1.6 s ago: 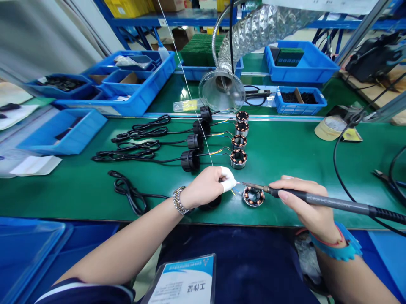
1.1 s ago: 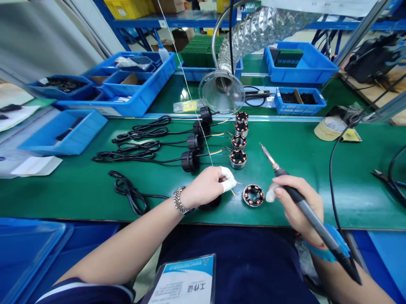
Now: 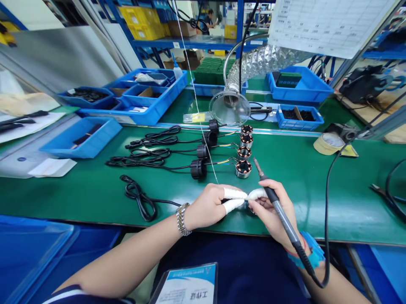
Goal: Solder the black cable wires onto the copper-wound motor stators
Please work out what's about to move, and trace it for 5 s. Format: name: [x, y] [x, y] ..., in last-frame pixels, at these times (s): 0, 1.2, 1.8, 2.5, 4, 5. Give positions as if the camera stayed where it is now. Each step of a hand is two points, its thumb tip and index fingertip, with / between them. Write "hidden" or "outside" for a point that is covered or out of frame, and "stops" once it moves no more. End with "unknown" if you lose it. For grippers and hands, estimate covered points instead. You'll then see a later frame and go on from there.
soldering iron: [280, 213] [275, 212] [268, 213] [268, 213] [310, 221] [312, 217]
thin silver solder wire: [195, 97] [200, 98] [202, 99] [201, 101] [205, 111] [205, 112]
left hand: [244, 204]/[252, 201] [245, 199]/[243, 204] [242, 195]/[239, 199] [242, 198]/[241, 203] stops
right hand: [251, 202]/[260, 185] [252, 201]/[255, 187] [252, 202]/[250, 189] [252, 203]/[250, 194] [284, 215]/[279, 209] [285, 210]/[280, 206]

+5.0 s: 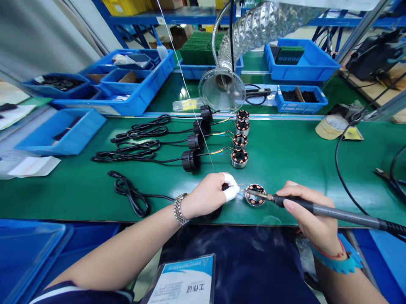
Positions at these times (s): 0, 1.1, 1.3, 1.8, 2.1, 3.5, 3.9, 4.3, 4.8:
soldering iron: [314, 209] [319, 207] [317, 208] [316, 208] [318, 206] [265, 212] [274, 211] [280, 212] [279, 211]
thin silver solder wire: [188, 93] [188, 92] [188, 92] [188, 92] [188, 92] [186, 87] [181, 78] [180, 74] [179, 70]
left hand: [238, 190]/[235, 196] [238, 192]/[236, 197] [238, 192]/[236, 197] [238, 192]/[236, 197] [239, 192]/[236, 196] [240, 189]/[236, 195] [219, 187]/[228, 181] [236, 200]/[239, 202] [235, 200]/[237, 202]
right hand: [284, 202]/[278, 198] [289, 200]/[284, 195] [286, 200]/[281, 196] [285, 200]/[280, 197] [287, 199]/[282, 195] [249, 200]/[245, 188] [251, 200]/[253, 187] [248, 201]/[256, 182] [247, 200]/[255, 182]

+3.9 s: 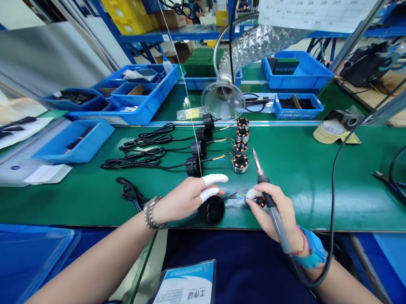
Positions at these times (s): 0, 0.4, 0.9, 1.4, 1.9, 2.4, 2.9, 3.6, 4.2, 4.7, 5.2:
soldering iron: [274, 213] [279, 214] [278, 213] [275, 216] [296, 214] [270, 212] [268, 218] [326, 231] [318, 226] [316, 225] [315, 224]
thin silver solder wire: [187, 93] [186, 90] [185, 87] [184, 90] [187, 94] [186, 88] [187, 88] [194, 102] [193, 104] stops
left hand: [221, 191]/[229, 185] [237, 203]/[240, 205] [237, 203]/[239, 206] [240, 204]/[246, 204] [233, 210]/[233, 215] [240, 199]/[241, 205] stops
right hand: [252, 203]/[253, 191] [249, 204]/[256, 186] [248, 203]/[255, 185] [250, 208]/[253, 197] [265, 204]/[271, 188] [256, 202]/[251, 192] [253, 204]/[248, 194] [294, 221]/[285, 211] [288, 218]/[279, 209] stops

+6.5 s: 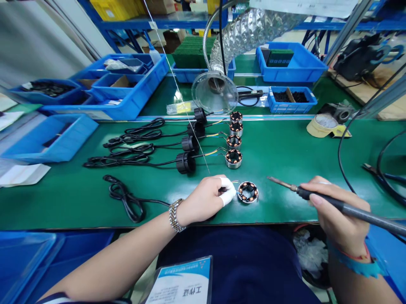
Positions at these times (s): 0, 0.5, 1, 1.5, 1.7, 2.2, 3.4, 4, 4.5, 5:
soldering iron: hidden [353, 142] [370, 127] [353, 116] stops
copper-wound motor stator: [247, 193] [247, 193] [247, 193] [247, 193] [247, 193] [258, 208] [249, 200] stops
black motor cap with cable: [206, 208] [205, 204] [208, 205] [208, 205] [202, 204] [173, 207] [189, 198] [196, 199] [199, 198] [201, 198]
thin silver solder wire: [180, 93] [168, 66] [158, 56] [124, 59] [151, 57] [165, 84] [163, 93] [166, 91] [161, 75] [162, 75]
left hand: [231, 194]/[230, 201] [234, 192]/[230, 203] [185, 174]/[188, 169] [204, 193]/[206, 175] [223, 193]/[228, 180] [207, 191]/[198, 200] [210, 202]/[217, 198] [220, 200]/[227, 194] [226, 195]/[222, 202] [227, 194]/[229, 196]

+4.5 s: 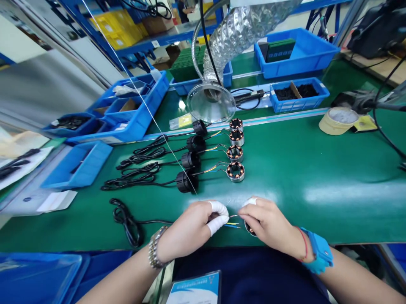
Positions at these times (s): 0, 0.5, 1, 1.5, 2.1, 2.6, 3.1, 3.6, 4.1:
copper-wound motor stator: [253, 225] [253, 222] [253, 223] [254, 224] [251, 216] [251, 215] [251, 216] stops
thin silver solder wire: [145, 103] [146, 103] [144, 98] [148, 100] [146, 109] [151, 106] [148, 102] [148, 101] [155, 101]
left hand: [228, 218]/[225, 226] [229, 216]/[232, 218] [229, 216]/[234, 216] [227, 226]/[232, 220] [227, 224]/[230, 227] [234, 220]/[236, 221] [234, 220]/[233, 223] [232, 221]/[236, 220] [223, 224]/[230, 220]
right hand: [243, 216]/[239, 220] [241, 218]/[234, 212] [242, 214]/[236, 219] [247, 217]/[239, 215] [246, 217]/[241, 222] [244, 218]/[246, 225] [240, 221]/[234, 218] [245, 219]/[240, 223] [247, 226]/[243, 222]

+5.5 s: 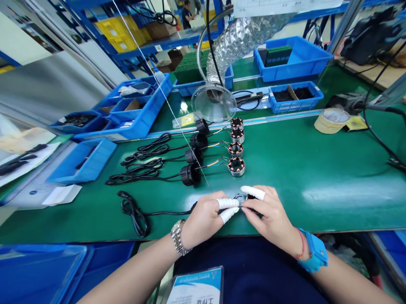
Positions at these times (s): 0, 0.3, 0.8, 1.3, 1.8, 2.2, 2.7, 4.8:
copper-wound motor stator: [255, 203] [255, 203] [255, 204] [252, 193] stops
thin silver solder wire: [167, 101] [166, 102] [159, 99] [129, 70] [140, 56] [144, 73] [172, 40] hidden
left hand: [236, 209]/[240, 206] [235, 209]/[240, 207] [215, 202]/[228, 194] [228, 200]/[229, 203] [231, 170]/[231, 173] [169, 87]/[177, 89] [180, 98]/[187, 82] unknown
right hand: [246, 207]/[241, 207] [247, 207]/[243, 208] [254, 204]/[248, 194] [248, 196]/[237, 189] [241, 168]/[243, 168] [287, 115]/[291, 119] [264, 122]/[264, 115] outside

